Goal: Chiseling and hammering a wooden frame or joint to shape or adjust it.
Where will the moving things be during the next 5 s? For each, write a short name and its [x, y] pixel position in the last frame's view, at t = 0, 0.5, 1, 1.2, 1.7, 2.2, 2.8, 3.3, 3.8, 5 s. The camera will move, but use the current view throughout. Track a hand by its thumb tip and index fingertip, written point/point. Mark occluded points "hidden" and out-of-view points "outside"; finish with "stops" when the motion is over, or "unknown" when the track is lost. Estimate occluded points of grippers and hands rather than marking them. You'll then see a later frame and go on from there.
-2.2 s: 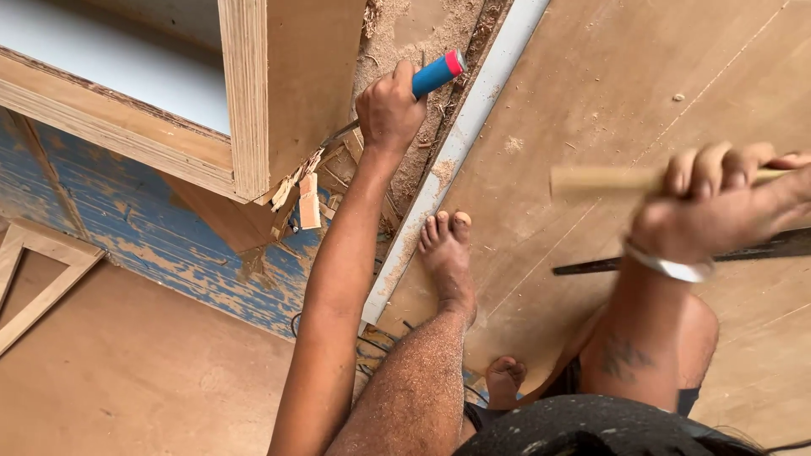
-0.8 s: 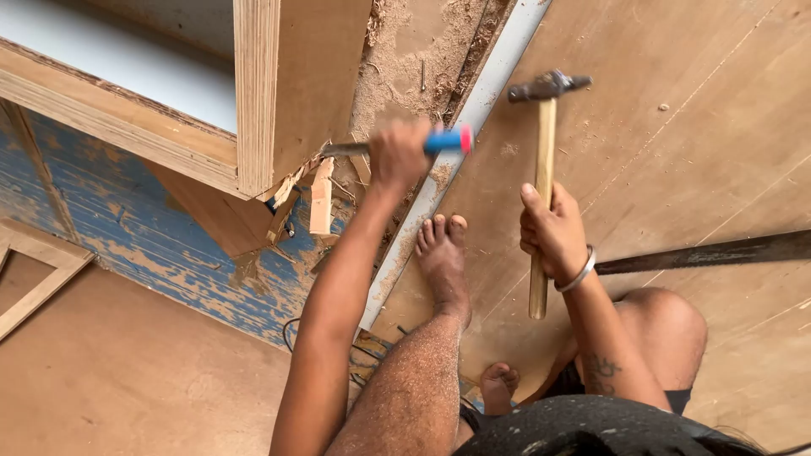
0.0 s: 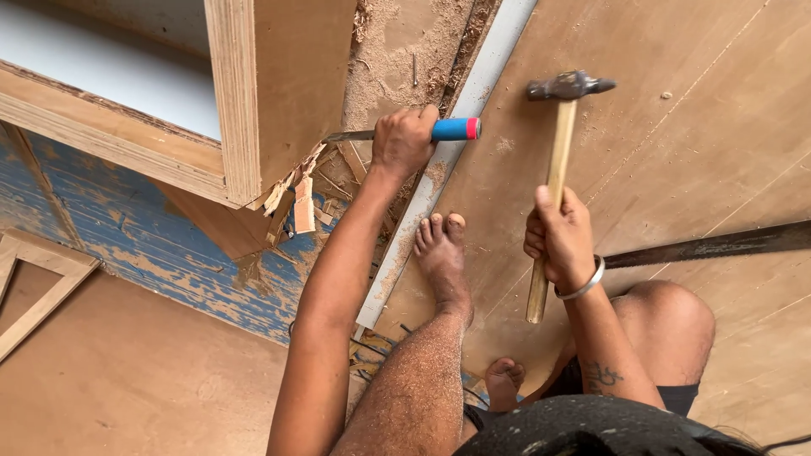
blue-handled chisel: [416, 132] [413, 122] [411, 111] [411, 104] [408, 104] [406, 100] [403, 99] [400, 102] [402, 127] [410, 147]
wooden-handled hammer: [558, 165] [522, 165] [530, 147] [721, 159] [731, 175] [731, 173] [511, 138] [531, 133] [610, 134] [641, 146]
left hand: [427, 118]/[425, 125] [426, 107]/[422, 113] [423, 94]/[419, 101] [424, 91]/[417, 99] [421, 90]/[415, 97] [418, 90]/[414, 92] [411, 91]/[408, 89] [414, 90]/[406, 91] [428, 111]/[416, 125] [452, 142]/[421, 139]
right hand: [542, 188]/[546, 207] [531, 188]/[528, 198] [549, 159]/[539, 172] [674, 147]/[635, 164] [698, 177]/[653, 175] [719, 181]/[685, 194] [615, 135]/[594, 148] [548, 145]/[554, 166] [576, 162]/[586, 178] [605, 177]/[583, 199]

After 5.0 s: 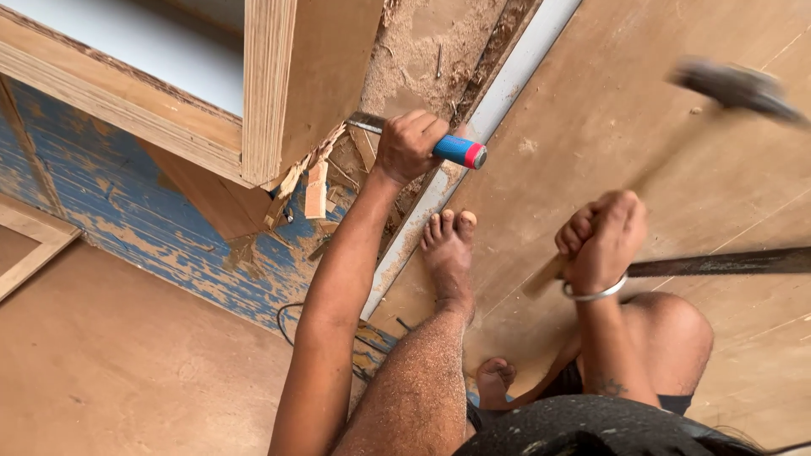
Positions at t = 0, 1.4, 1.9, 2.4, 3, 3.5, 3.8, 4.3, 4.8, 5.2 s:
blue-handled chisel: [424, 143] [411, 127] [409, 120] [411, 117] [436, 121] [422, 125] [424, 129] [423, 120] [413, 118] [411, 115]
wooden-handled hammer: [659, 165] [669, 312] [501, 186] [537, 170] [591, 174] [584, 168] [588, 165] [602, 206] [515, 179] [504, 175]
left hand: [468, 142]/[436, 137] [435, 98]/[422, 120] [430, 93]/[418, 115] [431, 94]/[419, 117] [467, 101]/[451, 118] [452, 99]/[433, 121] [455, 109]/[438, 128] [445, 93]/[434, 114] [436, 90]/[426, 113] [430, 86]/[421, 110]
right hand: [620, 192]/[594, 212] [527, 257]/[522, 260] [514, 229]/[515, 237] [516, 210]/[530, 225] [560, 202]/[564, 218] [557, 197]/[561, 214] [558, 195]/[562, 214] [576, 229]/[558, 230] [508, 218]/[517, 218] [510, 210]/[519, 221]

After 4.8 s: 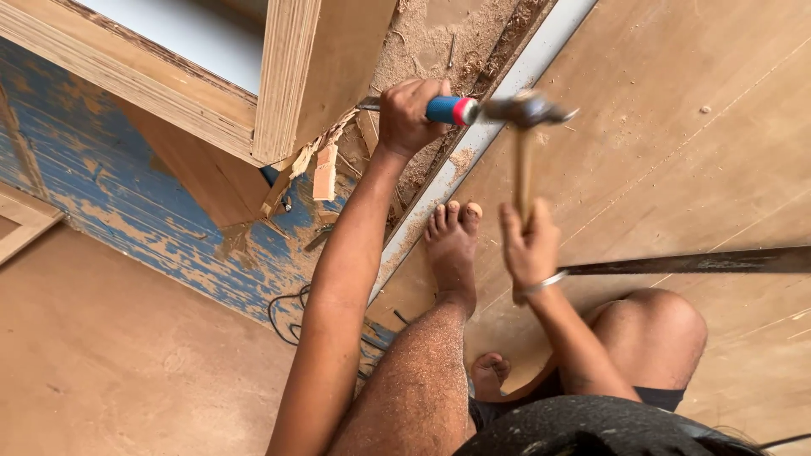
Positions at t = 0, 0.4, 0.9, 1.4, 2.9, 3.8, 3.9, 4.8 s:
blue-handled chisel: [424, 109] [421, 107] [423, 100] [424, 99] [423, 143] [416, 134] [417, 137] [403, 128]
wooden-handled hammer: [523, 175] [512, 172] [556, 161] [656, 190] [633, 230] [499, 232] [538, 282] [512, 254]
left hand: [450, 82]/[438, 105] [443, 78]/[432, 102] [445, 72]/[434, 92] [443, 72]/[434, 90] [456, 127]/[434, 142] [442, 118]/[429, 130] [441, 115]/[427, 130] [423, 103]/[410, 121]
right hand: [515, 214]/[523, 214] [521, 205]/[528, 216] [531, 203]/[540, 211] [542, 197]/[549, 213] [572, 234]/[561, 245] [503, 239]/[510, 237] [514, 253]/[510, 245] [498, 226]/[513, 214]

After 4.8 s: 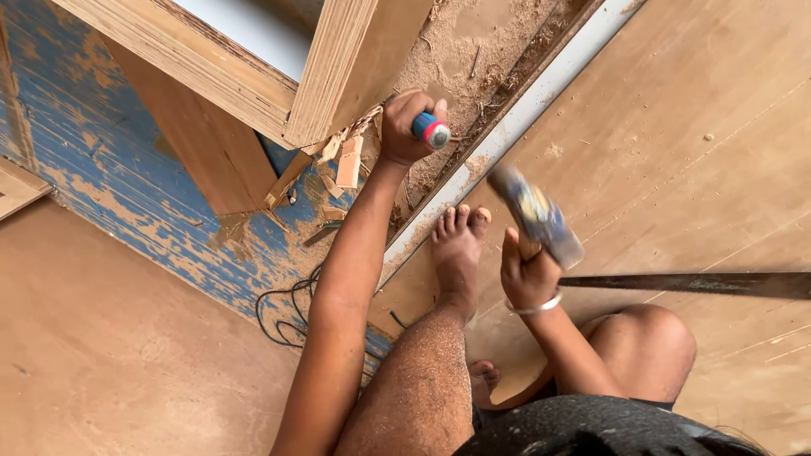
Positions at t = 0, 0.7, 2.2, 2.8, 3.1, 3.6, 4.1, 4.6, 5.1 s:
blue-handled chisel: [421, 124] [440, 157] [310, 196] [372, 244] [301, 199] [305, 171] [324, 181] [350, 207] [360, 208]
wooden-handled hammer: [532, 241] [580, 207] [571, 203] stops
long plywood offcut strip: [350, 162] [350, 162] [350, 157] [446, 182] [546, 69] [517, 62] stops
short splintered wood piece: hidden hidden [299, 150] [299, 150] [299, 150] [316, 151] [330, 153] [341, 154] [364, 138]
left hand: [443, 103]/[428, 118] [445, 171]/[448, 163] [330, 176]/[332, 184] [395, 235]/[387, 236] [324, 171]/[318, 172] [321, 147]/[315, 161] [333, 155]/[325, 166] [355, 180]/[343, 179] [367, 183]/[347, 174]
right hand: [507, 224]/[522, 214] [560, 222]/[569, 237] [337, 123]/[323, 147] [423, 209]/[413, 210] [464, 182]/[453, 136] [448, 191]/[453, 176] [329, 133]/[326, 145] [350, 165]/[349, 171] [355, 156]/[363, 162]

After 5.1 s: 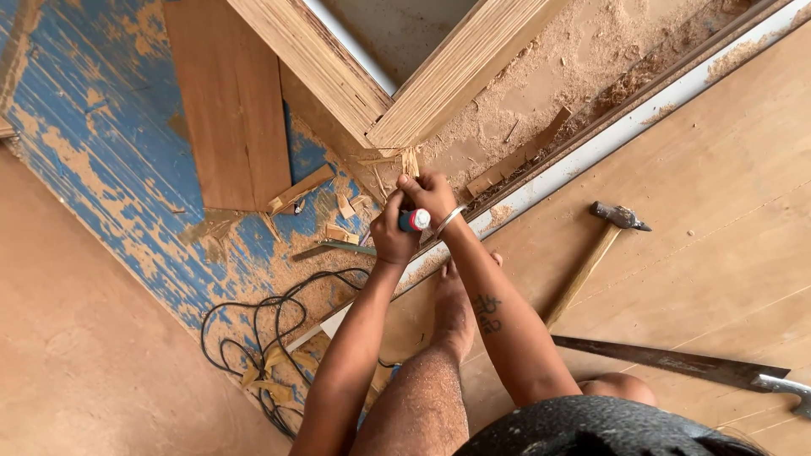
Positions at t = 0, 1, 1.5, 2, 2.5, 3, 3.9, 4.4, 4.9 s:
blue-handled chisel: [404, 222] [327, 210] [310, 200] [474, 218] [537, 163] [526, 154] [530, 143] [523, 129] [523, 161]
wooden-handled hammer: [590, 262] [590, 262] [590, 262] [600, 263] [612, 265] [622, 258] [683, 235] [655, 233] [649, 254]
short splintered wood piece: [411, 163] [417, 160] [480, 162] [498, 107] stops
left hand: [417, 200]/[402, 187] [343, 188]/[342, 185] [330, 179]/[322, 173] [507, 219]/[493, 209] [561, 169]/[560, 160] [559, 153]/[553, 152] [566, 141]/[558, 140] [545, 132]/[552, 118] [551, 143]/[557, 132]
right hand: [401, 176]/[403, 184] [420, 170]/[425, 182] [472, 188]/[479, 194] [580, 272]/[609, 265] [601, 256]/[602, 263] [619, 249]/[612, 259] [643, 239]/[632, 253] [642, 228]/[640, 241] [642, 244]/[639, 256]

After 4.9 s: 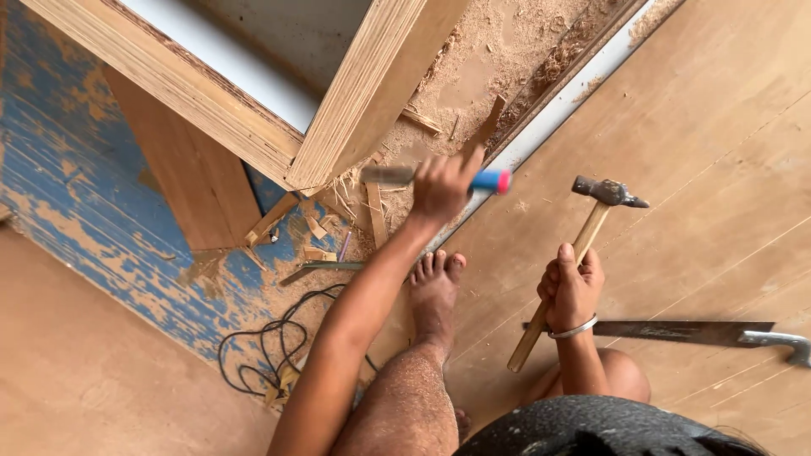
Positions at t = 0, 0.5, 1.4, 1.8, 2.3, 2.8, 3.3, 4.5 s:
blue-handled chisel: [441, 177] [334, 214] [342, 208] [345, 216] [357, 204] [358, 201] [370, 231] [345, 269]
wooden-handled hammer: [575, 253] [531, 260] [521, 266] [524, 267] [521, 268] [521, 268] [522, 266] [439, 380]
left hand: [465, 154]/[468, 142] [357, 185]/[342, 196] [352, 183]/[345, 187] [365, 192]/[348, 191] [365, 182]/[355, 185] [374, 186]/[367, 194] [383, 215]/[374, 210] [373, 270]/[369, 255]
right hand: [565, 245]/[566, 257] [520, 250]/[525, 258] [509, 254]/[515, 263] [510, 255]/[516, 264] [508, 256]/[513, 264] [508, 255]/[514, 263] [508, 255]/[514, 261] [452, 338]/[463, 335]

